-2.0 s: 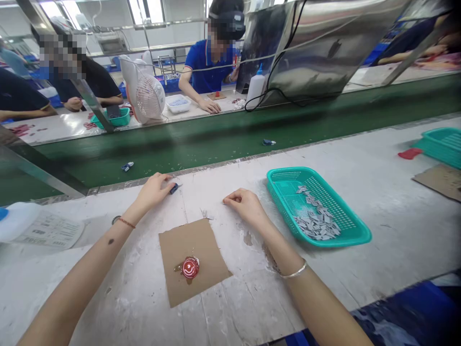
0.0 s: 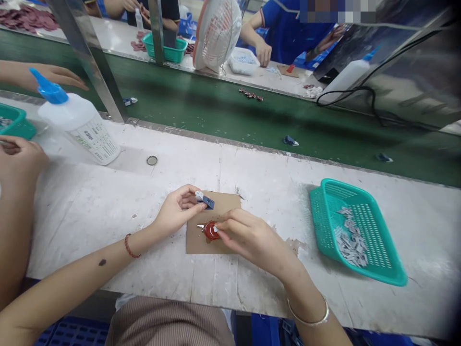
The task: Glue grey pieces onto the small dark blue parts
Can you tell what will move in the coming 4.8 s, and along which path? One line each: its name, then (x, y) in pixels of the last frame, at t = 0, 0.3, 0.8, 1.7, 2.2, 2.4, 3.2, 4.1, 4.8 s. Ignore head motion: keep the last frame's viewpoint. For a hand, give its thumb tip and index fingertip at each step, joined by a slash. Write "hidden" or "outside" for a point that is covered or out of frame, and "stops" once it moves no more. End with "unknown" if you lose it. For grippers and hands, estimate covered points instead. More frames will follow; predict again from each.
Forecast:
small dark blue part with grey tip: (206, 201) (211, 208) (216, 218) (226, 224) (225, 191) (201, 133) (175, 113) stops
small dark blue part with grey tip: (291, 141) (291, 141) (291, 141) (291, 141) (291, 141) (291, 141) (255, 141) (232, 166) (232, 166)
small grey piece: (215, 228) (232, 214) (222, 214) hidden hidden hidden hidden hidden hidden
white glue bottle with blue nozzle: (81, 126) (81, 126) (81, 126) (81, 126) (81, 126) (81, 126) (81, 126) (143, 187) (156, 215)
left hand: (208, 204)/(202, 198) (212, 212)/(207, 204) (218, 223)/(210, 214) (225, 227)/(214, 223) (213, 195)/(210, 191) (194, 134)/(195, 132) (249, 146)/(250, 144) (148, 206)/(156, 167) (164, 233)/(193, 212)
right hand: (221, 231)/(217, 235) (232, 214)/(231, 215) (225, 216)/(224, 218) (228, 215)/(220, 216) (249, 194)/(231, 191) (270, 181)/(261, 179) (282, 178)/(273, 176) (277, 182)/(268, 177) (275, 183)/(265, 179)

